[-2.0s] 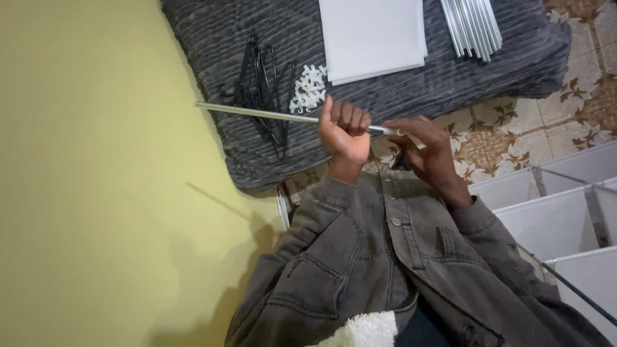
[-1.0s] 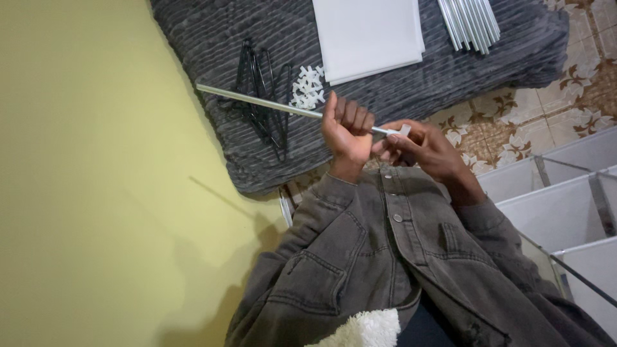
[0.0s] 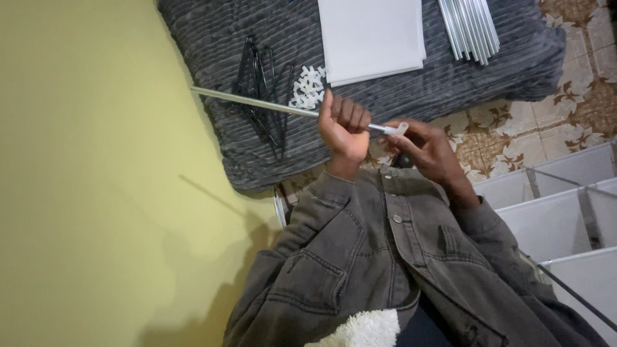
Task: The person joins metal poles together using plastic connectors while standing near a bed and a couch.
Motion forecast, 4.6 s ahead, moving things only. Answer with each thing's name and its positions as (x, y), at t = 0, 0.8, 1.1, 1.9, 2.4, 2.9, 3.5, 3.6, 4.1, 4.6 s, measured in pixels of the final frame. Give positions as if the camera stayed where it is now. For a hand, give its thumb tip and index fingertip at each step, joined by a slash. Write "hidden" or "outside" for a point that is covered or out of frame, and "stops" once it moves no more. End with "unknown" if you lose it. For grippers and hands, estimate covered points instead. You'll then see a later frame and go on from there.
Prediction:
silver metal pole: (291, 110) (283, 119) (288, 127) (277, 139) (277, 140) (263, 143) (177, 185) (167, 186) (152, 146) (138, 128)
white plastic connector: (396, 130) (393, 131) (395, 135) (394, 144) (390, 147) (386, 154) (365, 144) (350, 143) (315, 137) hidden
left hand: (325, 92)/(334, 120) (323, 96)/(333, 122) (322, 102)/(334, 125) (323, 108)/(333, 133) (321, 107)/(330, 131) (312, 108)/(321, 135) (275, 138)/(287, 155) (268, 143)/(279, 157) (266, 151)/(275, 145) (255, 140)/(268, 135)
right hand: (393, 139)/(386, 129) (402, 134)/(387, 135) (392, 145)/(389, 128) (391, 148)/(382, 141) (397, 150)/(390, 128) (391, 148)/(378, 137) (361, 152)/(360, 148) (350, 149)/(351, 152) (315, 136)/(317, 142) (296, 121)/(301, 130)

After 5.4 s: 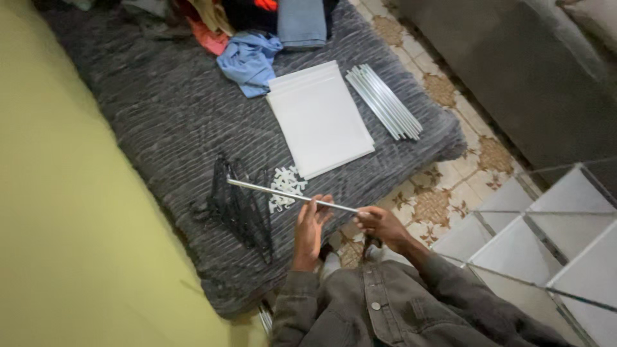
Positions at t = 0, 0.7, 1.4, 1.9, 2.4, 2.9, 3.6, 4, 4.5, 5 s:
silver metal pole: (297, 197) (426, 116) (411, 68) (400, 70) (424, 64) hidden hidden hidden hidden hidden
left hand: (311, 205)/(320, 196) (407, 154)/(404, 150) (424, 124)/(422, 133) (417, 130)/(414, 139) (433, 140)/(430, 143) (481, 115)/(481, 119) (509, 171)/(509, 180) (549, 196)/(546, 204) (609, 243)/(602, 251) outside
right hand: (362, 216)/(357, 218) (431, 179)/(425, 180) (415, 141)/(408, 144) (409, 138)/(402, 141) (423, 148)/(416, 151) (477, 125)/(471, 126) (524, 208)/(518, 200) (579, 264)/(574, 257) (604, 308)/(602, 303) outside

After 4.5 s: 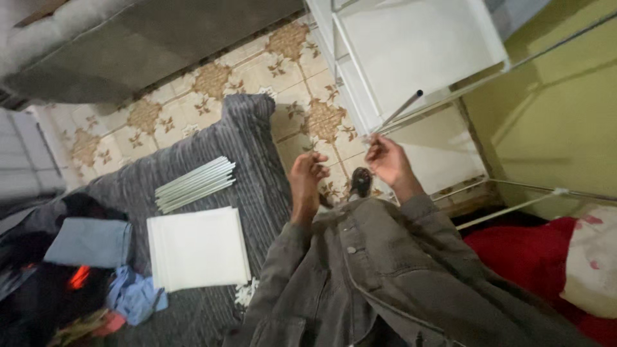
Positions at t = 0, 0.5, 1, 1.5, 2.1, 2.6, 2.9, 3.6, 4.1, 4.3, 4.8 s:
silver metal pole: (399, 112) (399, 112) (399, 112) (402, 122) (434, 101) (458, 110) (469, 112) (360, 72) (289, 110) (293, 139) (264, 214)
left hand: (304, 156)/(314, 157) (369, 124)/(373, 120) (376, 102)/(379, 117) (384, 108)/(385, 127) (389, 106)/(390, 127) (377, 105)/(379, 120) (376, 109)/(380, 115) (277, 90)/(274, 95) (227, 154)/(231, 152) (242, 190)/(247, 186) (248, 241)/(247, 232)
right hand: (382, 137)/(377, 137) (420, 122)/(413, 121) (390, 103)/(395, 97) (385, 103)/(385, 117) (413, 81)/(404, 100) (419, 100)/(410, 118) (419, 93)/(411, 106) (376, 55)/(361, 68) (330, 68)/(339, 66) (331, 88)/(339, 87) (287, 159)/(293, 154)

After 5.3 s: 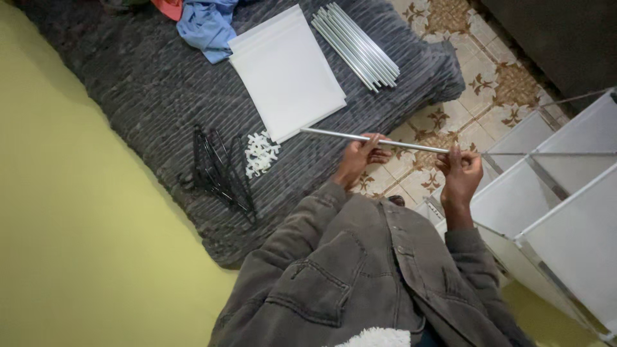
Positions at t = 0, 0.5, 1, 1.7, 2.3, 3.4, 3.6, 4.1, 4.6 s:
silver metal pole: (384, 142) (347, 119) (372, 85) (365, 66) (356, 63) hidden hidden hidden hidden
left hand: (374, 138)/(383, 139) (321, 119)/(331, 119) (290, 98)/(300, 96) (367, 63)/(372, 65) (355, 74)/(360, 77) (343, 85)/(351, 89) (342, 113)/(352, 116) (376, 150)/(383, 156) (435, 233)/(435, 236)
right hand: (456, 149)/(459, 154) (410, 133)/(409, 137) (412, 119)/(410, 123) (395, 94)/(394, 96) (391, 91)/(387, 93) (395, 91)/(391, 91) (397, 119)/(389, 120) (431, 176)/(423, 173) (470, 259)/(463, 250)

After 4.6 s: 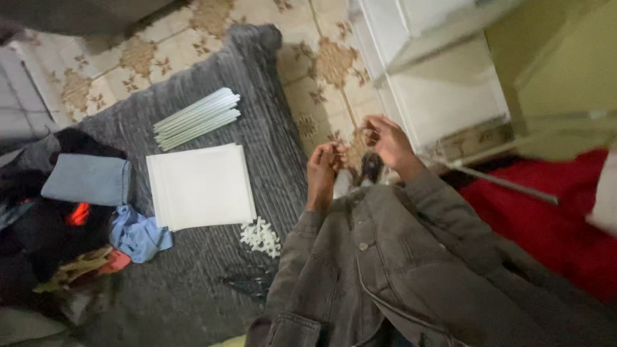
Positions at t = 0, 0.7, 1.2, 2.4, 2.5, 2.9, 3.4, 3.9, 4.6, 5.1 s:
silver metal pole: (501, 182) (501, 182) (501, 182) (501, 182) (501, 182) (505, 184) (518, 185) (481, 132) (386, 136) (351, 121)
left hand: (327, 150)/(335, 146) (362, 152)/(366, 152) (382, 139)/(386, 143) (477, 194)/(484, 180) (510, 205)/(521, 185) (542, 199)/(527, 200) (570, 197)/(577, 193) (525, 113)/(507, 136) (389, 131)/(385, 132) (337, 122)/(340, 125)
right hand: (376, 117)/(367, 119) (434, 137)/(425, 138) (448, 172)/(441, 171) (471, 181)/(451, 177) (476, 187)/(447, 187) (467, 182)/(463, 173) (475, 165)/(464, 161) (499, 182)/(489, 169) (449, 155)/(446, 158) (419, 134)/(418, 136)

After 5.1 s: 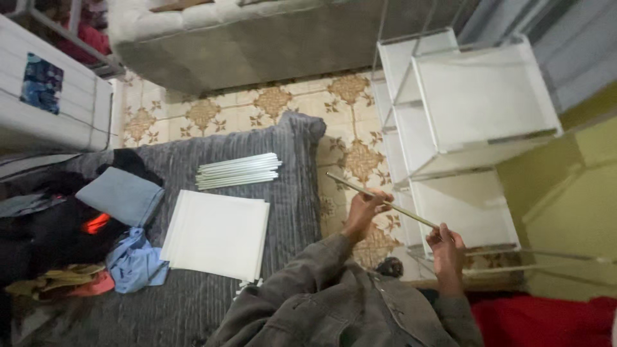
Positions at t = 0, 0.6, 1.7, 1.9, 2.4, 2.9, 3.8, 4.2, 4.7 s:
silver metal pole: (386, 201) (319, 178) (272, 151) (260, 160) (273, 169) (249, 172) hidden hidden hidden
left hand: (382, 194)/(383, 198) (318, 171)/(325, 171) (271, 167)/(275, 162) (268, 186)/(274, 181) (248, 172)/(256, 167) (238, 192)/(247, 187) (237, 189)/(247, 184) (233, 169)/(239, 161) (247, 132)/(256, 128)
right hand: (445, 226)/(443, 229) (379, 180)/(378, 182) (306, 140)/(303, 143) (299, 151)/(298, 154) (301, 160)/(298, 165) (279, 165)/(281, 165) (272, 166)/(272, 170) (280, 143)/(277, 148) (291, 104)/(286, 111)

